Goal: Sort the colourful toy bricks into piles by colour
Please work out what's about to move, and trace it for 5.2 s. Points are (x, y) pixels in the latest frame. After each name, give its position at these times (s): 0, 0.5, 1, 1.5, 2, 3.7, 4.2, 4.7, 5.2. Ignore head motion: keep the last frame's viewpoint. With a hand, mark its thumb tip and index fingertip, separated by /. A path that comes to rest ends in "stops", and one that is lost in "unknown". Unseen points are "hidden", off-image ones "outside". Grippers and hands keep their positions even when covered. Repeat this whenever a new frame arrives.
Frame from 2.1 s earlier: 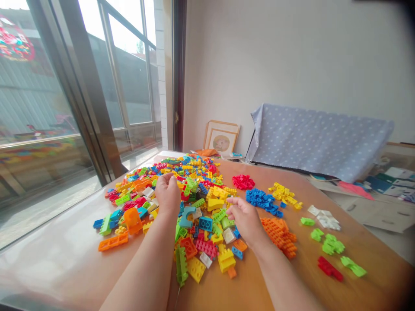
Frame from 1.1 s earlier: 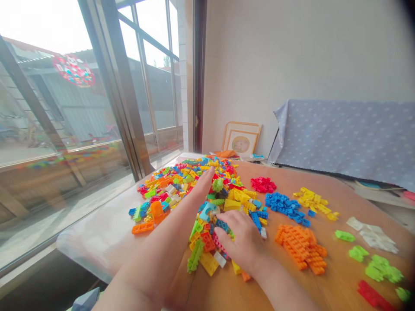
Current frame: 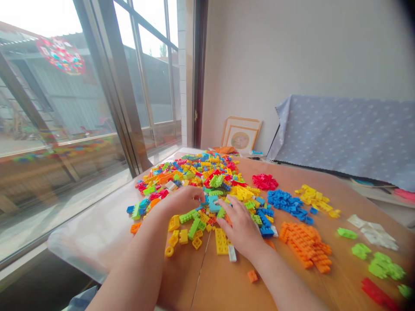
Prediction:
small lime green brick: hidden hidden hidden hidden (223, 205) hidden (385, 256) hidden hidden
left hand: (198, 204)/(203, 204) (194, 214)/(201, 209) (200, 211)/(203, 211) (206, 199)/(206, 198) (223, 207)/(223, 195) unknown
right hand: (221, 218)/(219, 201) (223, 219)/(221, 203) (224, 218)/(221, 204) (223, 218)/(221, 203) (225, 214)/(225, 198) (362, 252)/(358, 250) (379, 254)/(381, 253) (356, 275)/(364, 279) (308, 238)/(308, 232)

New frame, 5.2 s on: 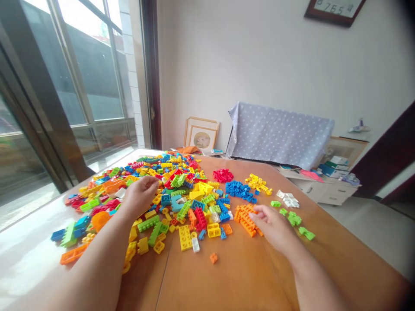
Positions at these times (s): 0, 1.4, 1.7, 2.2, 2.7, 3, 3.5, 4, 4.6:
left hand: (161, 183)/(159, 183) (177, 189)/(176, 184) (167, 180)/(171, 174) (115, 166)/(120, 167) unknown
right hand: (253, 215)/(253, 211) (189, 209)/(198, 194) (190, 210)/(198, 194) (189, 209)/(196, 194) (189, 209)/(196, 194) (189, 209)/(195, 193) (188, 208)/(195, 193) (190, 209)/(191, 188) (193, 206)/(192, 198)

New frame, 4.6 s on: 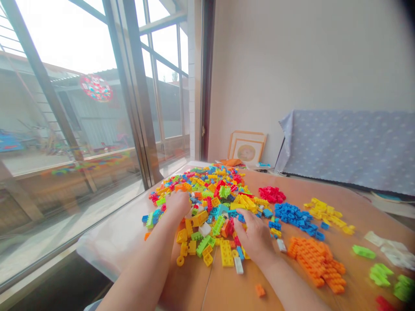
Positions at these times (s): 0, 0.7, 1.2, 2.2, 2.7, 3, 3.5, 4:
handful of small blue bricks: hidden hidden (236, 221) (244, 215) (226, 219) (229, 219) stops
heap of mixed-colour toy bricks: (207, 200) (207, 200) (207, 200) (207, 200) (198, 200) (200, 198) (205, 197) (207, 197)
left hand: (188, 203)/(189, 202) (194, 199)/(194, 199) (234, 213)/(229, 208) (167, 185)/(168, 183) (157, 194)/(156, 193) (170, 188)/(168, 194) (184, 181)/(184, 181) (209, 179)/(209, 178)
right hand: (237, 220)/(236, 211) (238, 219)/(237, 209) (232, 222)/(231, 209) (236, 217)/(239, 211) (225, 218)/(226, 215) (227, 216)/(229, 214) stops

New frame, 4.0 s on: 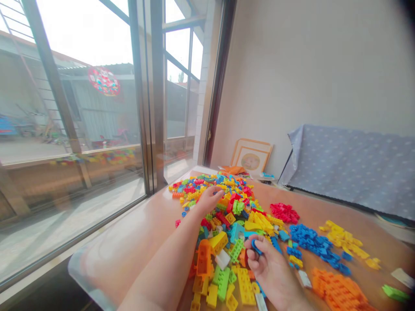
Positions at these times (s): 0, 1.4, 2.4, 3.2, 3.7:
handful of small blue bricks: (256, 247) (212, 286) (248, 251) (251, 249) (249, 242)
left hand: (224, 192)/(223, 190) (183, 193)/(186, 195) (188, 208)/(189, 206) (199, 201)/(197, 201) (245, 233)/(244, 229)
right hand: (255, 242)/(253, 240) (201, 286)/(200, 270) (249, 242)/(244, 236) (259, 237)/(248, 235) (258, 235)/(250, 231)

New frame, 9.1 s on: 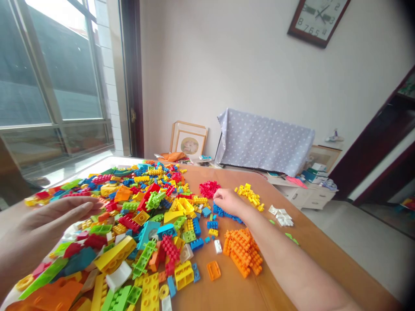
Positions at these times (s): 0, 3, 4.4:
right hand: (217, 201)/(216, 201) (216, 198)/(214, 199) (205, 238)/(206, 236)

